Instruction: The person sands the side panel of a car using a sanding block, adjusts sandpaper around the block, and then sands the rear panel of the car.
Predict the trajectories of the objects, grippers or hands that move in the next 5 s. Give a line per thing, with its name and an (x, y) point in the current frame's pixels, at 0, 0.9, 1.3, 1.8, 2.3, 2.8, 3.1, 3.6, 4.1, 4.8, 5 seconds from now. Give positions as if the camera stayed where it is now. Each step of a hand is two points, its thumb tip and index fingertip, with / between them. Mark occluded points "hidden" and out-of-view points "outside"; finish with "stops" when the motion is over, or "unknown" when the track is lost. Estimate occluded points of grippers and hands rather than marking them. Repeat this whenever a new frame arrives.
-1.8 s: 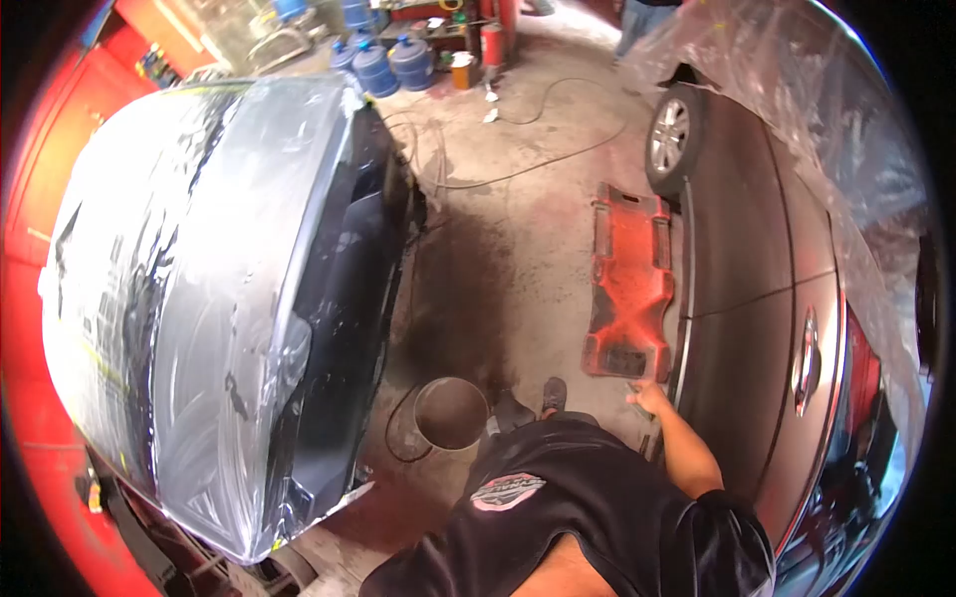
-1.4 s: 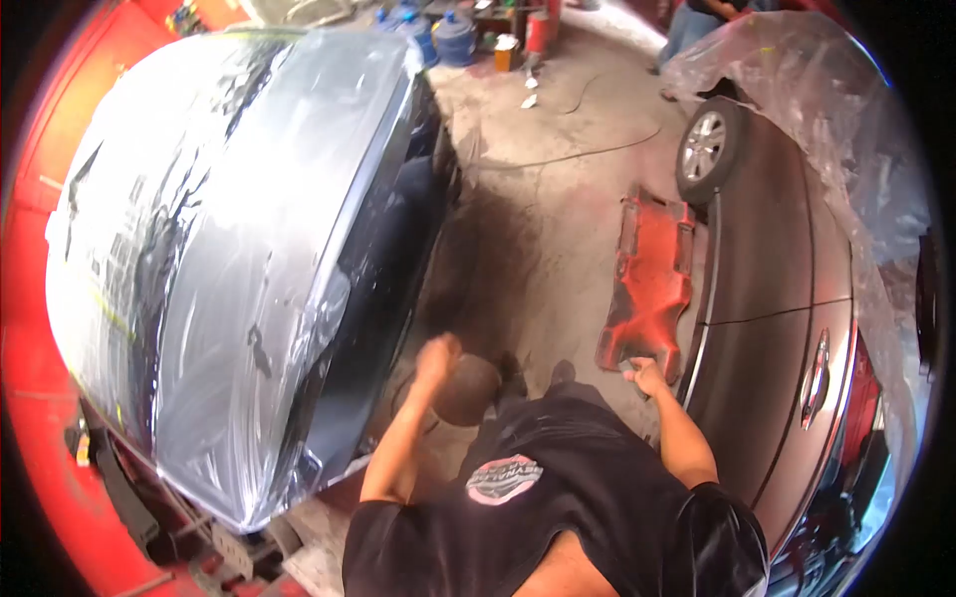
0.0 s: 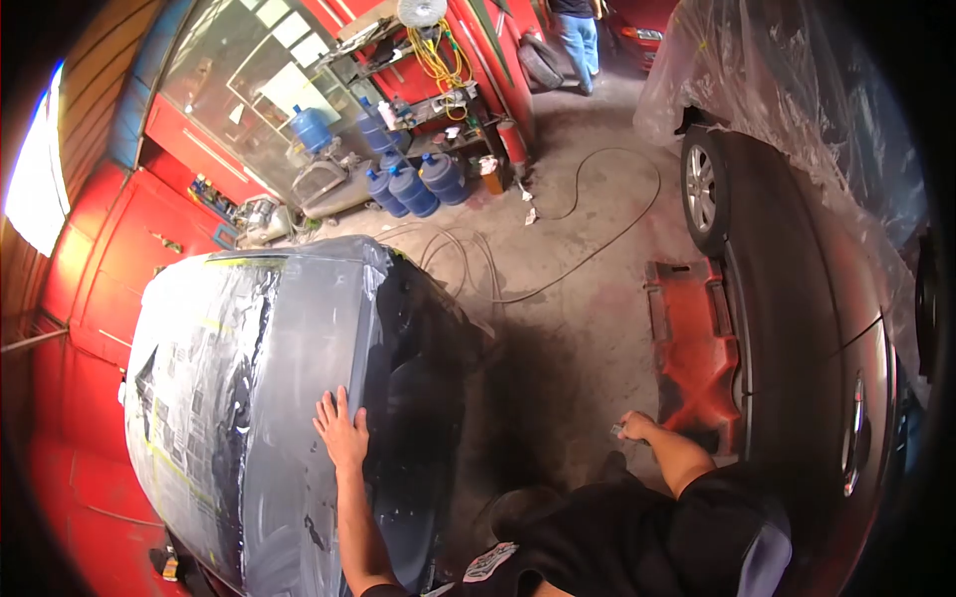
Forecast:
grey sanding block wrapped in sandpaper: (618, 433) (653, 425) (634, 436) (649, 437) (639, 451) (656, 449) (662, 415) (641, 393) (557, 375) (371, 276) (370, 286)
left hand: (361, 411)/(337, 389) (360, 411)/(338, 388) (361, 411)/(339, 387) (360, 411)/(337, 388) (359, 413)/(338, 393) (359, 413)/(338, 391) (360, 409)/(339, 389) (357, 423)/(334, 404) stops
right hand: (618, 437)/(621, 422) (646, 437)/(653, 421) (629, 445)/(634, 433) (640, 443)/(650, 429) (621, 444)/(635, 430) (643, 441)/(653, 432) (647, 409)/(655, 400) (633, 399)/(638, 388) (549, 379)/(558, 361) (373, 294)/(367, 275) (374, 299)/(365, 281)

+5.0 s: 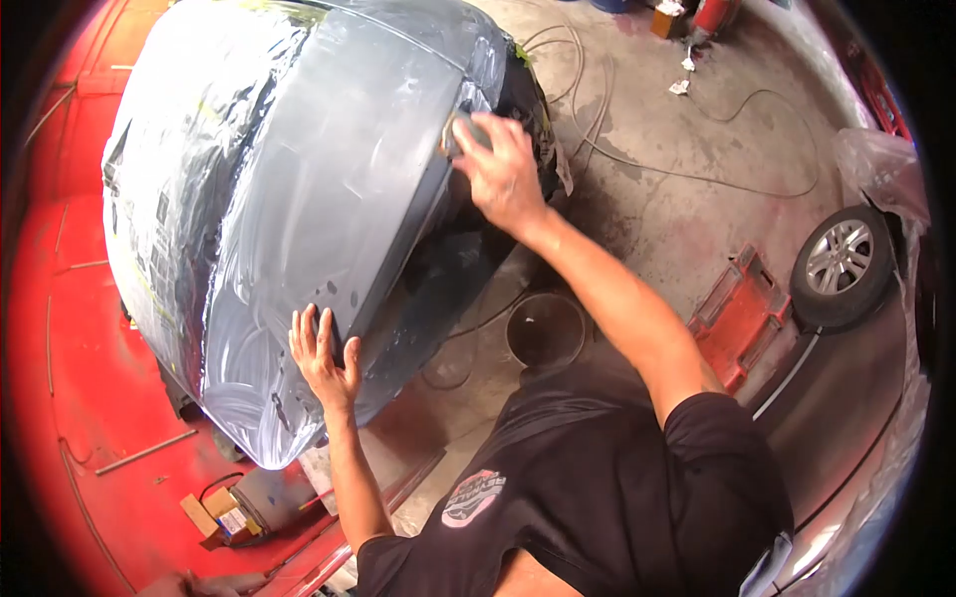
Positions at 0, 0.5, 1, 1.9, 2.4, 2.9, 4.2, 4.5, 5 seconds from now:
grey sanding block wrapped in sandpaper: (463, 134) (468, 115) (467, 105) (490, 67) (489, 53) (482, 52) (470, 51) (471, 51) (461, 37)
right hand: (459, 157)/(458, 122) (464, 142)/(465, 107) (462, 137)/(464, 102) (483, 84)/(478, 59) (481, 80)/(475, 54) (480, 82)/(473, 57) (473, 61)/(468, 52) (475, 62)/(466, 52) (467, 47)/(461, 36)

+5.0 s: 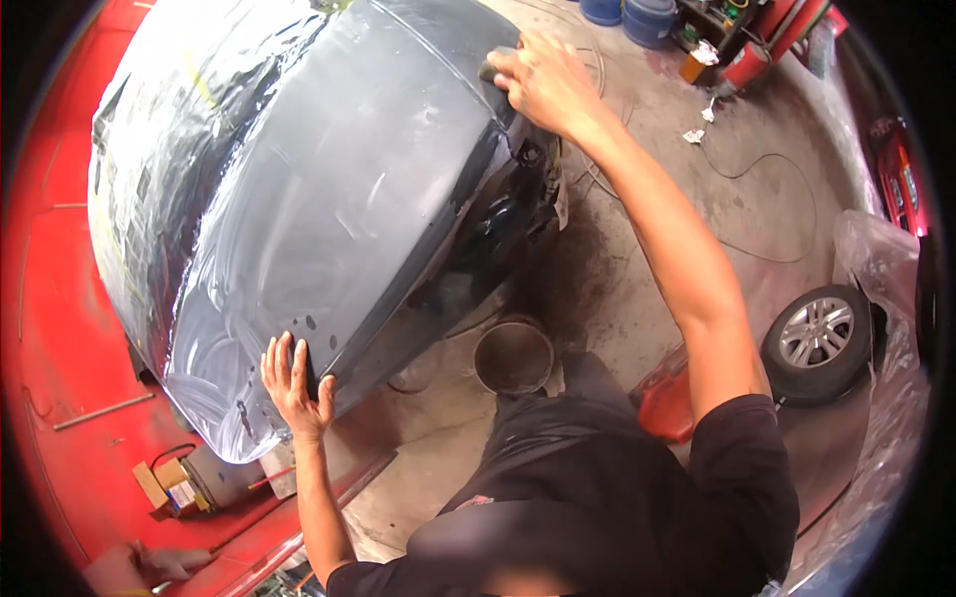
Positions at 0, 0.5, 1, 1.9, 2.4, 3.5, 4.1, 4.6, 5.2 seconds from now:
grey sanding block wrapped in sandpaper: (497, 67) (471, 49) (485, 66) (527, 48) (527, 139) (540, 102) (535, 40) (528, 36) (526, 32)
right hand: (502, 81)/(498, 66) (479, 70)/(467, 55) (484, 77)/(467, 62) (531, 71)/(530, 46) (514, 144)/(529, 120) (531, 109)/(538, 89) (536, 58)/(531, 41) (529, 48)/(522, 33) (530, 43)/(520, 29)

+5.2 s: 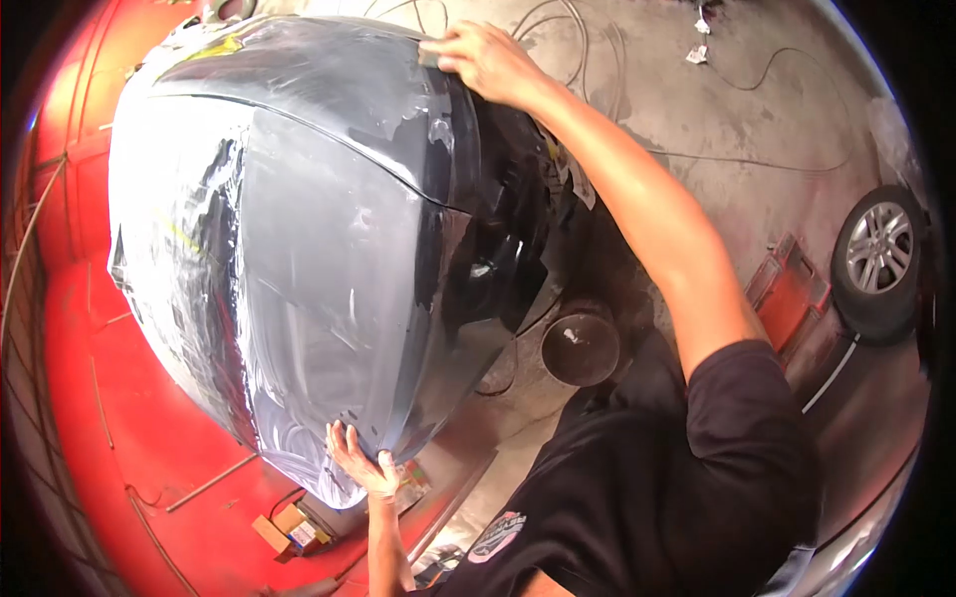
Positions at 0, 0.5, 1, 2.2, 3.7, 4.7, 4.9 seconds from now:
grey sanding block wrapped in sandpaper: (432, 54) (442, 77) (456, 165) (437, 75) (482, 124) (476, 189) (473, 157)
right hand: (443, 65)/(425, 54) (449, 101)/(433, 77) (459, 175)/(437, 148) (449, 86)/(430, 71) (477, 143)/(466, 113) (467, 203)/(464, 173) (465, 188)/(461, 158)

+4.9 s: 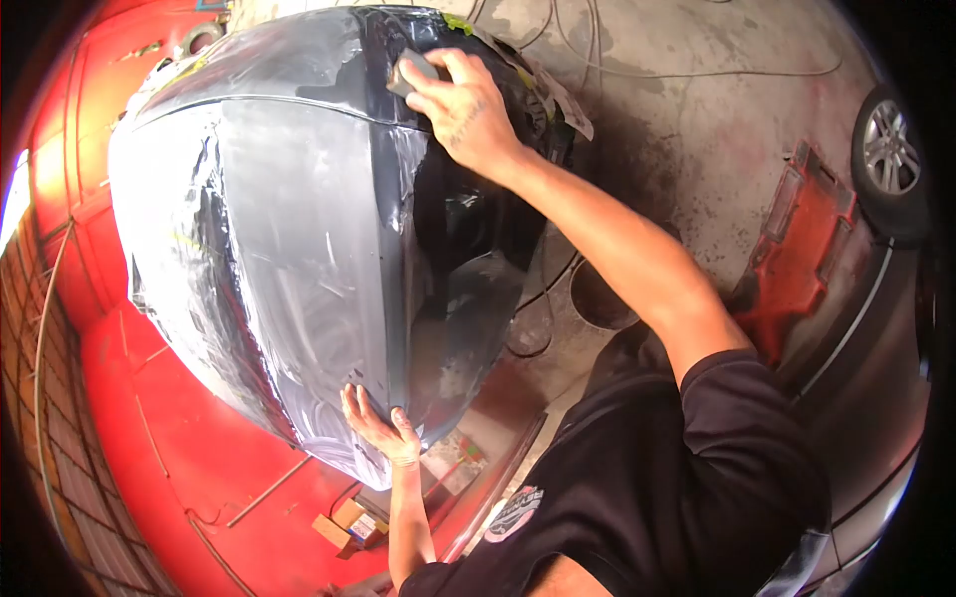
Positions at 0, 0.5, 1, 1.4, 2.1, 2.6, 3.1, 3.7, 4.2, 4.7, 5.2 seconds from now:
grey sanding block wrapped in sandpaper: (411, 75) (423, 80) (444, 112) (434, 89) (438, 84) (438, 107) (409, 79) (407, 81) (426, 102) (402, 32) (410, 39)
right hand: (412, 107)/(398, 77) (424, 109)/(408, 82) (438, 130)/(425, 105) (435, 115)/(421, 92) (440, 117)/(429, 89) (431, 125)/(420, 99) (414, 109)/(400, 82) (408, 113)/(394, 87) (427, 116)/(414, 88) (411, 60)/(395, 34) (414, 74)/(405, 49)

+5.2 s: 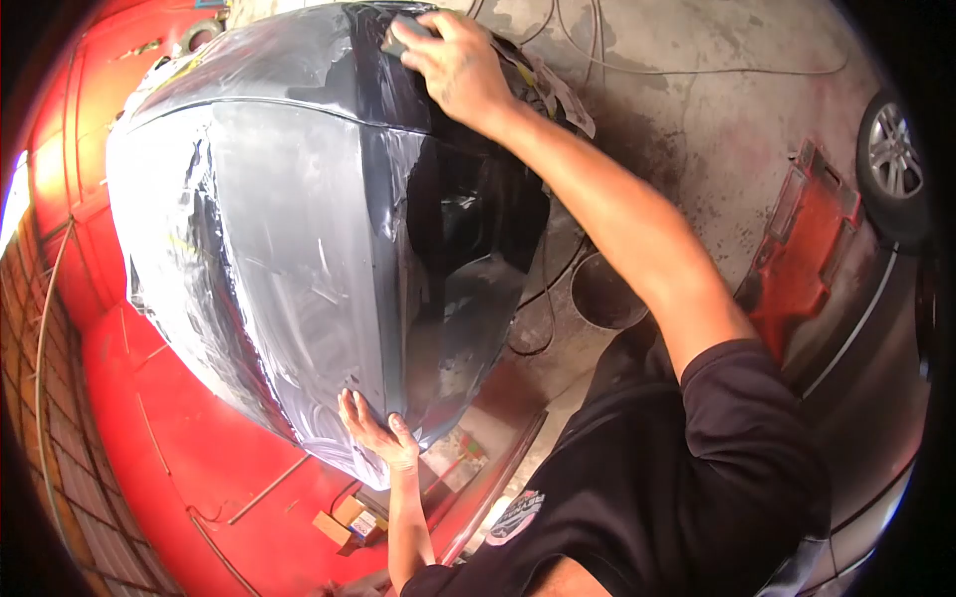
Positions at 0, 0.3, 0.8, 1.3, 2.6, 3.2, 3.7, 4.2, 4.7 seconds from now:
grey sanding block wrapped in sandpaper: (402, 36) (429, 213) (405, 171) (406, 224) (418, 188) (440, 182) (408, 160) (374, 260) (339, 170)
right hand: (407, 72)/(396, 46) (419, 240)/(419, 201) (393, 173)/(409, 149) (396, 203)/(410, 192) (423, 216)/(410, 167) (437, 208)/(431, 163) (418, 201)/(412, 153) (405, 275)/(365, 245) (367, 207)/(342, 174)

